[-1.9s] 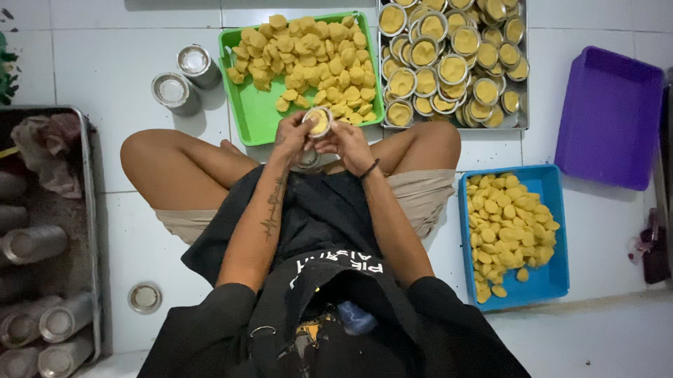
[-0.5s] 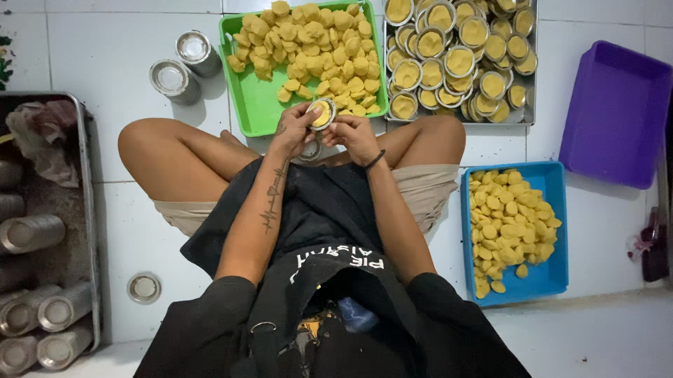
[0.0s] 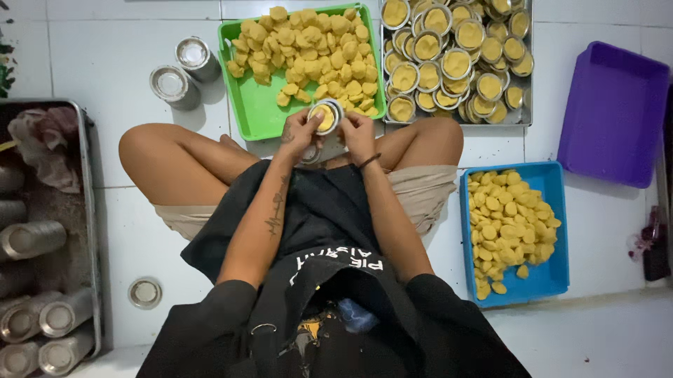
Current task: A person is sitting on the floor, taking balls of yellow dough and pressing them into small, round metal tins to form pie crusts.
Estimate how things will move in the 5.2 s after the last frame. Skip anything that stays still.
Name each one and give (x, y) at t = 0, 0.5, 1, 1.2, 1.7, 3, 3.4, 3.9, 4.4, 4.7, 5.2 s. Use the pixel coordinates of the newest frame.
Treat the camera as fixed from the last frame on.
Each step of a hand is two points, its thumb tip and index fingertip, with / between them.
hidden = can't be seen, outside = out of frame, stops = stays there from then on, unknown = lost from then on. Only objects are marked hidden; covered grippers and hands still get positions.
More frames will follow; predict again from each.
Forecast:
small round metal pie tin: (323, 118) (340, 123) (378, 84) (442, 17) hidden hidden hidden hidden hidden hidden hidden
small round metal pie tin: (331, 113) (328, 124) (312, 114) (310, 113) (332, 114) (322, 119) (324, 119) (366, 84) hidden hidden hidden
yellow dough ball: hidden hidden hidden hidden (289, 95) (322, 121) (324, 120) (366, 84) hidden hidden hidden
left hand: (323, 112)/(324, 114) (321, 109)/(325, 126) (309, 111)/(307, 108) (301, 107)/(302, 111) (292, 98)/(288, 92) (321, 107)/(317, 113) (323, 112)/(319, 113) (318, 103)/(316, 104) (304, 122)/(298, 106) (300, 111)/(299, 103) (313, 122)/(309, 108)
right hand: (339, 121)/(337, 122) (336, 122)/(339, 127) (388, 76)/(383, 90) (429, 28)/(417, 19) (331, 118)/(333, 119) (327, 114)/(323, 121) (331, 112)/(329, 118) (379, 91)/(371, 96) (312, 147)/(319, 143) (311, 146)/(315, 139) (330, 140)/(333, 139)

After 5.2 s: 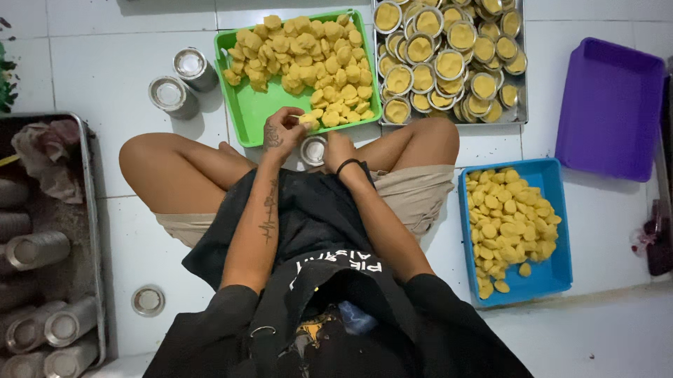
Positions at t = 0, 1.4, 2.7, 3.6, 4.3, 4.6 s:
small round metal pie tin: (314, 151) (324, 137) (325, 122) hidden hidden hidden
small round metal pie tin: hidden (307, 155) (307, 155) hidden (309, 153) (335, 135)
yellow dough ball: (308, 122) (300, 108) (325, 121) hidden hidden hidden
yellow dough ball: hidden hidden hidden hidden (293, 104) (315, 112)
left hand: (308, 125)/(303, 112) (302, 111)/(294, 103) (314, 117)/(317, 122) (309, 124)/(305, 123) (298, 109)/(289, 97) (320, 119)/(314, 110)
right hand: (326, 143)/(329, 142) (304, 140)/(325, 123) (323, 123)/(325, 129) (310, 159)/(315, 144) (305, 167)/(320, 138) (328, 129)/(335, 128)

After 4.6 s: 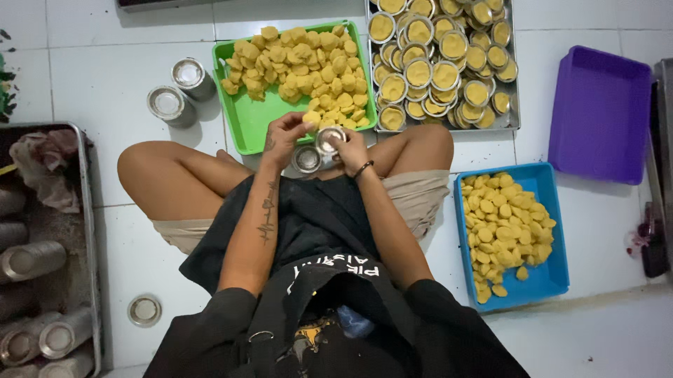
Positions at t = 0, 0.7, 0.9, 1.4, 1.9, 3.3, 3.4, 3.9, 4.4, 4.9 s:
small round metal pie tin: (331, 141) (323, 132) (324, 131) (422, 70) stops
small round metal pie tin: (307, 160) (307, 160) (307, 160) (307, 160) (304, 158) (323, 133) (324, 133) (330, 129) (323, 134) (381, 86)
yellow dough ball: (311, 119) (323, 132) (324, 131) hidden hidden hidden hidden hidden hidden hidden
yellow dough ball: hidden hidden hidden hidden (298, 122) (323, 133) (325, 132) (330, 129) (323, 133) (381, 86)
left hand: (316, 125)/(311, 116) (316, 129)/(315, 131) (319, 128)/(318, 128) (290, 127)/(281, 119) (292, 117)/(298, 113) (316, 126)/(314, 129) (318, 124)/(317, 128) (326, 130)/(323, 131) (316, 120)/(319, 130) (299, 115)/(300, 110)
right hand: (325, 135)/(331, 134) (320, 128)/(323, 136) (323, 131)/(325, 137) (355, 111)/(351, 116) (301, 171)/(311, 148) (313, 130)/(319, 134) (314, 131)/(320, 131) (330, 117)/(331, 127) (319, 135)/(319, 133) (364, 103)/(354, 106)

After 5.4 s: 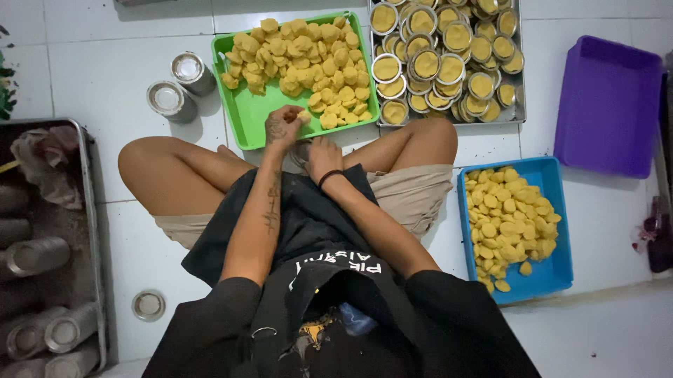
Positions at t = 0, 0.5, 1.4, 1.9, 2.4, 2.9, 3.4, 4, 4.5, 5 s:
small round metal pie tin: (303, 153) (313, 153) (324, 128) (310, 124) (310, 122) (315, 118) (325, 114) hidden hidden hidden
small round metal pie tin: hidden hidden hidden hidden hidden hidden (315, 130) (294, 116) (308, 117) (310, 126)
yellow dough ball: (304, 117) (296, 112) (324, 128) (312, 124) (310, 122) (315, 118) (323, 113) hidden hidden hidden
left hand: (303, 120)/(303, 110) (299, 115)/(292, 102) (325, 129)/(321, 126) (309, 117)/(310, 120) (308, 116)/(312, 123) (307, 112)/(312, 115) (315, 111)/(324, 118) (292, 119)/(285, 108) (296, 111)/(299, 104) (306, 117)/(306, 123)
right hand: (308, 156)/(316, 146) (324, 147)/(325, 147) (333, 115)/(326, 134) (321, 126)/(315, 127) (317, 131)/(315, 132) (330, 125)/(332, 117) (320, 121)/(317, 105) (360, 100)/(376, 100) (311, 115)/(318, 116) (315, 122)/(318, 120)

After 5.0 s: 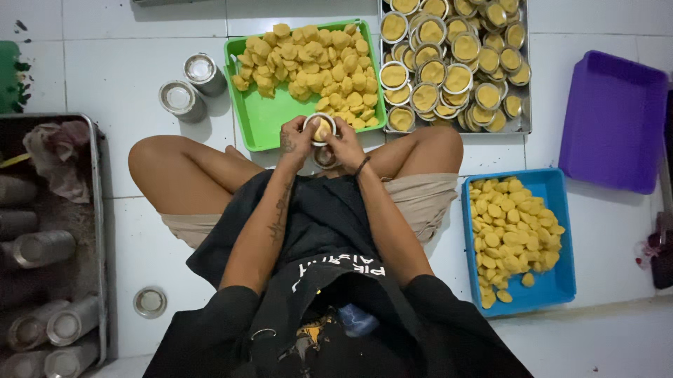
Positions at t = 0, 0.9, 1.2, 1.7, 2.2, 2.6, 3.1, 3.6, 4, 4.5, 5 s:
small round metal pie tin: (320, 129) (393, 80) (457, 79) stops
small round metal pie tin: (325, 156) (325, 156) (325, 156) (316, 153) (301, 118) (302, 114) (326, 123) (324, 127) (325, 127) (327, 131) (316, 123)
yellow dough ball: (321, 129) (394, 80) hidden hidden hidden hidden hidden hidden hidden hidden hidden
left hand: (317, 120)/(316, 126) (322, 119)/(324, 122) (315, 122)/(317, 121) (308, 115)/(311, 114) (293, 117)/(292, 121) (290, 112)/(298, 108) (312, 115)/(319, 115) (328, 122)/(324, 123) (320, 120)/(324, 128) (329, 125)/(328, 125) (315, 119)/(317, 120)
right hand: (325, 125)/(328, 123) (397, 95)/(382, 99) (346, 129)/(350, 137) (320, 152)/(323, 149) (337, 118)/(335, 113) (330, 126)/(331, 121) (323, 119)/(337, 109) (327, 135)/(332, 130) (331, 118)/(331, 129) (331, 121)/(330, 132) (324, 131)/(322, 131)

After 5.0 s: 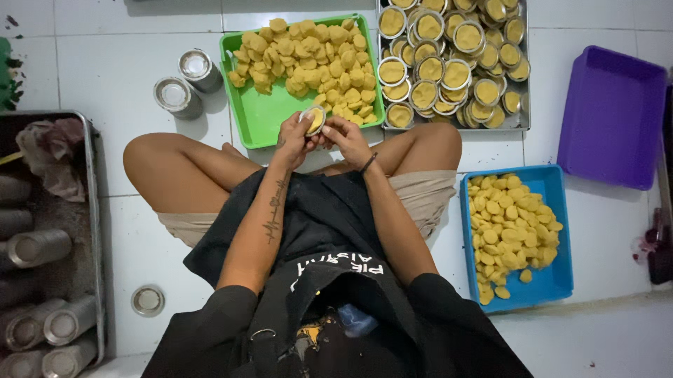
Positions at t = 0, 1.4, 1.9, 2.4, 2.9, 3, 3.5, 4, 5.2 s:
small round metal pie tin: (312, 120) (435, 31) (435, 31) (435, 31) (435, 31) (435, 31) (435, 31) hidden hidden
small round metal pie tin: hidden (298, 113) (294, 112) (324, 116) (328, 128) (330, 127) (329, 127) (448, 54) hidden
yellow dough ball: hidden hidden (329, 105) (323, 117) (328, 132) (330, 130) (329, 125) (448, 54) hidden
left hand: (312, 115)/(315, 116) (296, 119)/(286, 112) (287, 123)/(284, 107) (320, 117)/(319, 112) (326, 121)/(326, 127) (327, 121)/(328, 124) (334, 129)/(329, 127) (311, 116)/(312, 117) (144, 57)/(147, 89)
right hand: (322, 127)/(319, 127) (373, 98)/(371, 93) (329, 102)/(329, 98) (327, 107)/(338, 105) (323, 115)/(325, 122) (329, 114)/(332, 126) (330, 127)/(329, 131) (383, 99)/(384, 98) (321, 158)/(332, 163)

